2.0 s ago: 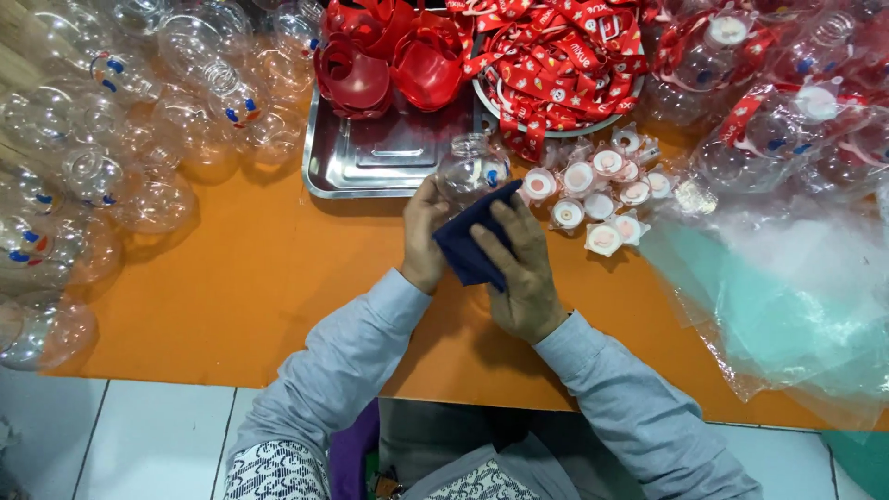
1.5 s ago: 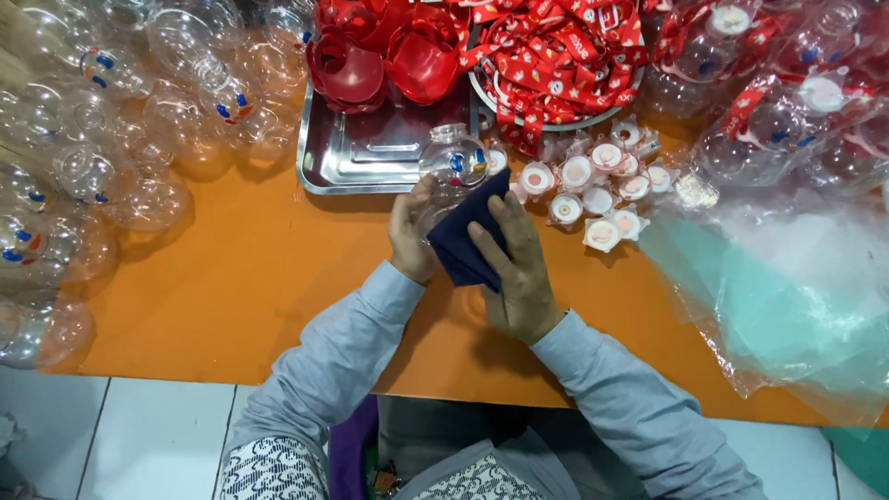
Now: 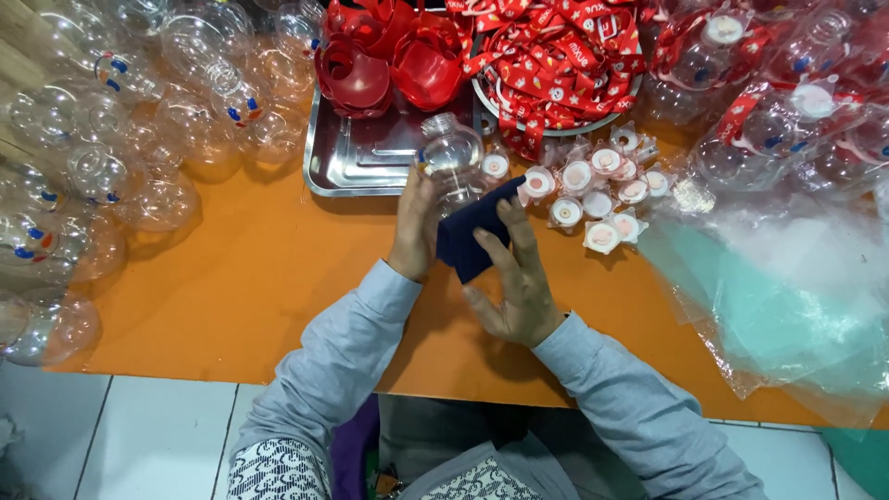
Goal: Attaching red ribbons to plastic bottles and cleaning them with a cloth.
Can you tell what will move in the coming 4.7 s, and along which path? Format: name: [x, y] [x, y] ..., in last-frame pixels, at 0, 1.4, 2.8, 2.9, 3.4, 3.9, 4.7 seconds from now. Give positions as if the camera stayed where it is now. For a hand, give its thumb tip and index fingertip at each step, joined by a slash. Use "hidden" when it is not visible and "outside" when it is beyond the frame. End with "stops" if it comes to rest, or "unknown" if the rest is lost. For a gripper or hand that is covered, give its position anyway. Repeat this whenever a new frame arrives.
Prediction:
clear snowman-shaped plastic bottle: [457, 183] [483, 223] [479, 223] [472, 210] [449, 200] [446, 198] [462, 191]
dark blue cloth: [478, 229] [530, 228] [523, 225] [484, 239] [469, 242] [457, 243] [480, 229]
left hand: [426, 177]/[443, 135] [483, 221]/[477, 179] [451, 196]/[472, 170] [445, 190]/[463, 169] [409, 166]/[467, 169] [413, 167]/[471, 169] [452, 193]/[440, 159]
right hand: [465, 284]/[476, 229] [524, 251]/[516, 212] [535, 257]/[517, 205] [500, 287]/[482, 223] [474, 280]/[468, 222] [465, 276]/[455, 228] [485, 258]/[472, 210]

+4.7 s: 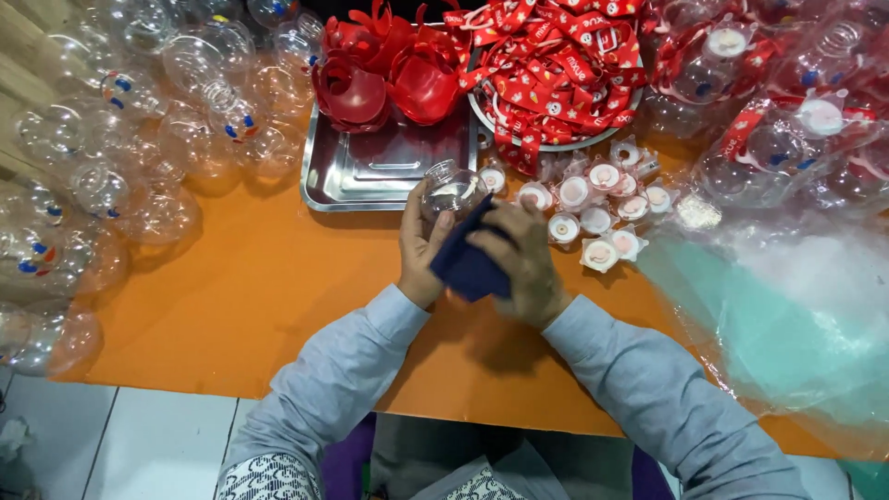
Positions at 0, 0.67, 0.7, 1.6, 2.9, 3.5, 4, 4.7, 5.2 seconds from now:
clear snowman-shaped plastic bottle: [457, 212] [443, 210] [440, 208] [491, 212] [473, 223] [464, 212] [476, 219] [460, 224] [460, 224]
dark blue cloth: [472, 253] [450, 270] [447, 269] [527, 227] [505, 227] [483, 241] [500, 236] [501, 229] [494, 230]
left hand: [446, 214]/[435, 180] [422, 199]/[426, 173] [417, 197]/[425, 173] [457, 216]/[470, 186] [454, 211]/[476, 200] [438, 208]/[466, 191] [465, 215]/[461, 176] [436, 207]/[463, 180] [466, 226]/[465, 192]
right hand: [477, 283]/[465, 233] [465, 303]/[438, 262] [462, 305]/[434, 266] [482, 285]/[509, 215] [514, 261]/[505, 211] [473, 287]/[474, 234] [473, 277]/[498, 224] [454, 297]/[504, 219] [458, 290]/[495, 216]

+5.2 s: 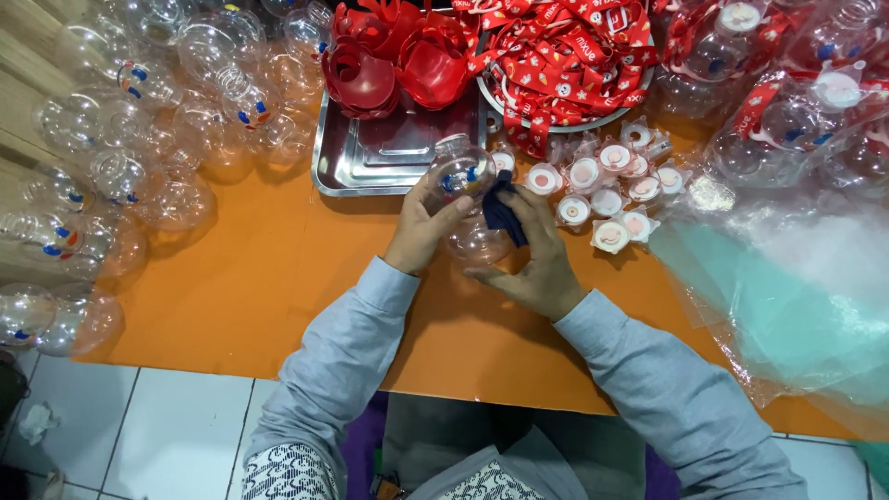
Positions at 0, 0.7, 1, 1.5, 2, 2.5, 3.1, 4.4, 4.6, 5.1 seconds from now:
clear snowman-shaped plastic bottle: [468, 201] [449, 194] [467, 211] [468, 210] [450, 189] [430, 184] [437, 191] [456, 198] [476, 197] [474, 186]
dark blue cloth: [501, 207] [497, 212] [502, 210] [506, 205] [459, 236] [463, 215] [477, 206] [486, 211] [516, 202] [502, 206]
left hand: [473, 203]/[473, 170] [447, 191]/[445, 160] [477, 218]/[469, 170] [483, 216]/[470, 170] [411, 160]/[476, 159] [386, 158]/[439, 159] [397, 165]/[445, 169] [458, 198]/[446, 169] [435, 189]/[464, 165] [473, 202]/[476, 179]
right hand: [466, 267]/[503, 193] [482, 269]/[500, 202] [491, 261]/[504, 200] [497, 252]/[506, 194] [441, 297]/[438, 252] [446, 284]/[453, 223] [447, 279]/[460, 220] [452, 265]/[472, 211] [465, 263]/[514, 186] [491, 244]/[495, 199]

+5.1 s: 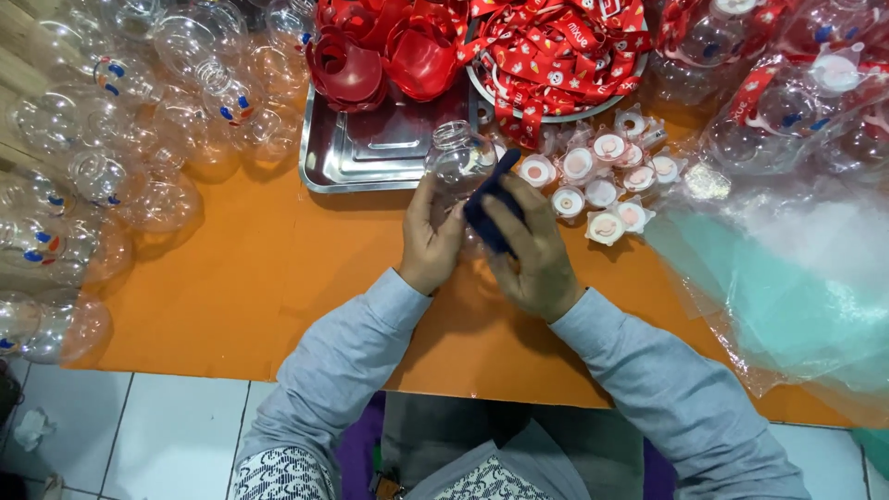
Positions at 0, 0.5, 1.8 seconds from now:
left hand: [462, 200]/[465, 175] [448, 185]/[461, 172] [468, 205]/[460, 165]
right hand: [482, 242]/[485, 196] [476, 253]/[467, 208] [528, 213]/[512, 179]

